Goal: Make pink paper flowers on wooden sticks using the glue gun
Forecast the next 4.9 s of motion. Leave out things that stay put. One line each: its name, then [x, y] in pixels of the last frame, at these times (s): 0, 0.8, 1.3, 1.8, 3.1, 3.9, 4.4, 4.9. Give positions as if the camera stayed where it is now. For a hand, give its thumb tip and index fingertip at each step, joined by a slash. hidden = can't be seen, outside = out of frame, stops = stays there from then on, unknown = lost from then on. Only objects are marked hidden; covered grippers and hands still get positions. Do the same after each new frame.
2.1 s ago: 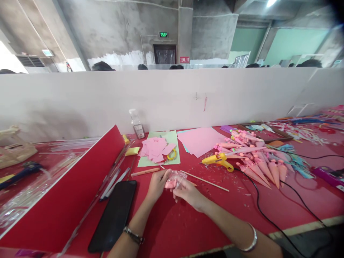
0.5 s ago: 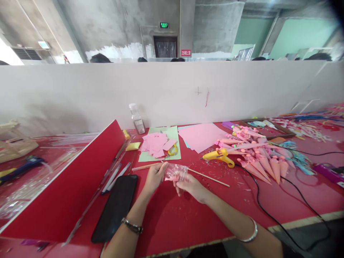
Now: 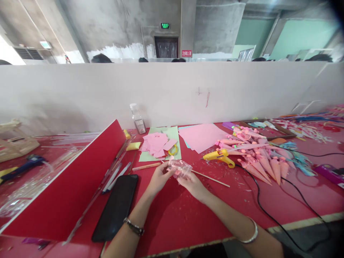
clear plastic bag: [180, 168] [180, 178] [178, 183] [176, 177] [178, 172] [168, 161] [160, 153] [148, 145]
lump of pink clay: [178, 173] [177, 178] [173, 186] [172, 183] [173, 176] [181, 168] [181, 169] [181, 174]
left hand: [176, 169]/[178, 165] [177, 169]/[178, 180] [178, 174]/[181, 182] [176, 172]/[175, 181] [170, 165]/[166, 177] [158, 158]/[159, 168] [158, 159]/[157, 159] [147, 157]/[148, 157]
right hand: [177, 177]/[173, 166] [174, 189]/[169, 181] [173, 195]/[174, 195] [176, 190]/[168, 189] [177, 182]/[171, 179] [184, 169]/[188, 170] [183, 170]/[181, 167] [179, 174]/[174, 168]

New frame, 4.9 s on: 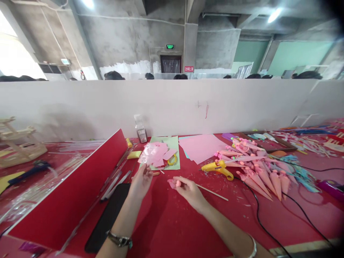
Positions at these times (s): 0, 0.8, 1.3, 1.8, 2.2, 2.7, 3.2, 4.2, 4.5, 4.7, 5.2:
clear plastic bag: [149, 154] [131, 167] stops
lump of pink clay: [178, 183] [176, 182] [174, 180] [174, 184] [171, 178] [172, 171] [168, 169] [164, 172] [162, 173] [161, 173] [158, 173]
small pink clay ball: hidden hidden hidden hidden hidden hidden [182, 171] hidden hidden hidden [183, 178]
left hand: [147, 165]/[148, 166] [179, 184]/[180, 190] [169, 182]/[169, 185] [174, 183]/[175, 182] [172, 174]/[176, 179] [176, 174]/[176, 173] [171, 171]/[172, 170] [168, 176]/[169, 169] unknown
right hand: [177, 184]/[173, 178] [178, 188]/[172, 179] [186, 176]/[181, 176] [177, 184]/[174, 185] [175, 180]/[169, 180] [179, 165]/[177, 168] [184, 170]/[181, 172] [181, 179]/[177, 180] [182, 179]/[175, 177] [181, 180]/[177, 182] [183, 176]/[181, 183]

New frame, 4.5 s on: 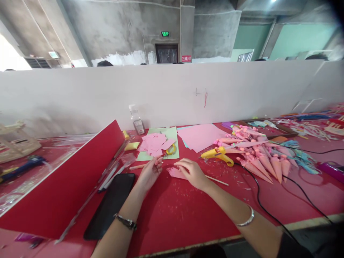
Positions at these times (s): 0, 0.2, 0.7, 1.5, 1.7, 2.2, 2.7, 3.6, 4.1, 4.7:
right hand: [180, 167]/[173, 166] [179, 168]/[175, 171] [181, 164]/[179, 171] [183, 163]/[178, 165] [183, 163]/[178, 161] [181, 165]/[181, 167] [184, 162]/[181, 160] [183, 163]/[178, 163] stops

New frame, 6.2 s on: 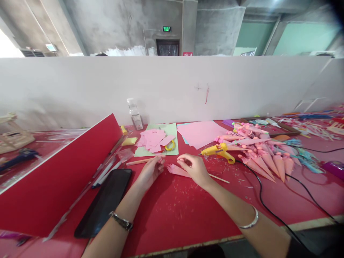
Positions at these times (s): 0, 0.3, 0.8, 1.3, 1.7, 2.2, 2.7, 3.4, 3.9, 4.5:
pink paper cone with swirl top: [178, 171] [178, 171] [178, 171] [176, 170] [178, 159] [165, 159] [175, 175] [176, 175] [176, 176] [175, 169]
lump of pink clay: [161, 161] [161, 161] [161, 160] [158, 162] [154, 156] hidden hidden hidden hidden hidden
left hand: [163, 157]/[164, 158] [163, 157]/[164, 158] [163, 157]/[165, 158] [161, 156]/[162, 156] [162, 156]/[160, 151] [172, 163]/[168, 161] [181, 175]/[178, 175] [181, 174]/[175, 177] [180, 176]/[176, 177] [179, 172]/[178, 167]
right hand: [181, 160]/[177, 161] [182, 159]/[177, 157] [181, 159]/[179, 162] [175, 173]/[175, 162] [177, 164]/[178, 161] [178, 167]/[172, 158] [183, 156]/[180, 155] [181, 158]/[175, 155] [180, 159]/[174, 160] [175, 168]/[171, 159]

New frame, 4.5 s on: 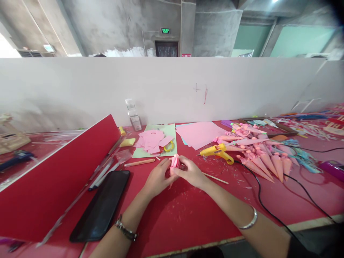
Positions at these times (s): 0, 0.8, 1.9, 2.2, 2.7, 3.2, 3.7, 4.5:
pink paper cone with swirl top: [174, 170] [182, 184] [183, 182] [183, 182] [183, 182] [183, 182] [185, 182] [172, 165]
small pink clay ball: [176, 156] hidden [173, 168] [173, 168] [173, 168] [173, 168] [172, 162] [170, 152]
left hand: [178, 173]/[177, 168] [172, 170]/[173, 159] [166, 163]/[168, 168] [169, 163]/[167, 170] [170, 165]/[171, 169] [170, 166]/[172, 166] [177, 173]/[172, 181] [176, 169]/[173, 158]
right hand: [173, 169]/[170, 160] [174, 169]/[172, 159] [184, 157]/[178, 157] [181, 161]/[175, 159] [180, 162]/[175, 161] [179, 162]/[177, 165] [180, 165]/[178, 169] [179, 163]/[171, 161]

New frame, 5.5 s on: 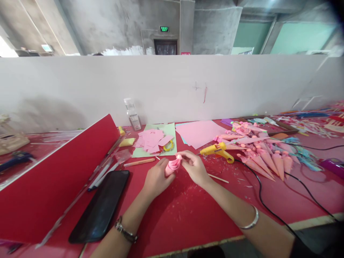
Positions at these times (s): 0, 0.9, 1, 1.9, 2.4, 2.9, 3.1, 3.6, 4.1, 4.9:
pink paper cone with swirl top: [171, 168] [168, 168] [168, 168] [167, 169] [167, 169] [168, 169] [169, 169] [164, 161] stops
small pink clay ball: [178, 157] hidden hidden hidden hidden hidden hidden [164, 146] [169, 147] [170, 147]
left hand: [170, 173]/[171, 169] [163, 168]/[163, 168] [164, 168]/[163, 168] [166, 168]/[163, 170] [166, 168]/[164, 169] [171, 168]/[166, 170] [172, 170]/[168, 171] [171, 164]/[175, 163] [173, 163]/[176, 161] [172, 162]/[172, 168]
right hand: [179, 158]/[175, 155] [176, 167]/[173, 166] [175, 168]/[172, 167] [175, 167]/[171, 166] [175, 168]/[170, 166] [175, 167]/[171, 165] [176, 166]/[172, 165] [175, 170]/[168, 162] [176, 167]/[174, 167] [182, 156]/[181, 156]

